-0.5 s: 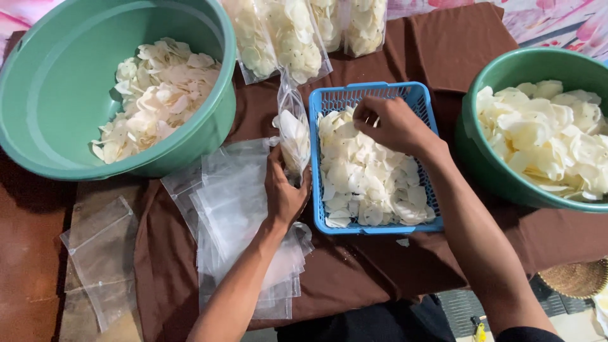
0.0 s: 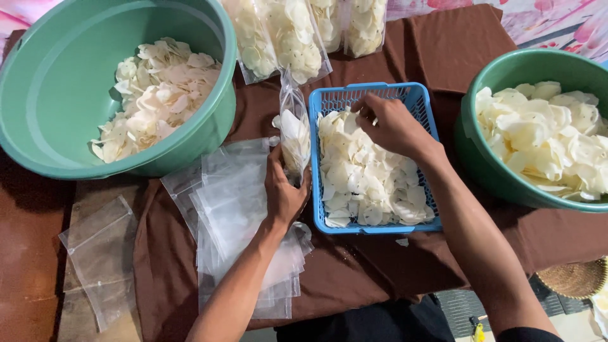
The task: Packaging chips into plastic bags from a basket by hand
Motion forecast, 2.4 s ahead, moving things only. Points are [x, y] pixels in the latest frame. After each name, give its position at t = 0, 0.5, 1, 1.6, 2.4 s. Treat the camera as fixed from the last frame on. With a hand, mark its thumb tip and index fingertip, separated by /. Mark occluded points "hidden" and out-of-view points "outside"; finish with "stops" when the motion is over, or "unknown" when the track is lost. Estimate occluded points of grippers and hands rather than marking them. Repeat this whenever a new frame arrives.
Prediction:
partly filled clear plastic bag: [294, 136] [294, 136] [296, 139] [300, 146] [305, 148]
small bunch of white chips: hidden hidden [345, 145] [341, 113] [307, 127]
left hand: [308, 169]/[284, 144] [309, 168]/[284, 144] [310, 168]/[284, 144] [313, 172]/[286, 142] [316, 178]/[292, 145]
right hand: [360, 123]/[360, 114] [355, 137]/[358, 135] [351, 146]/[354, 140] [351, 114]/[349, 103] [315, 98]/[315, 88]

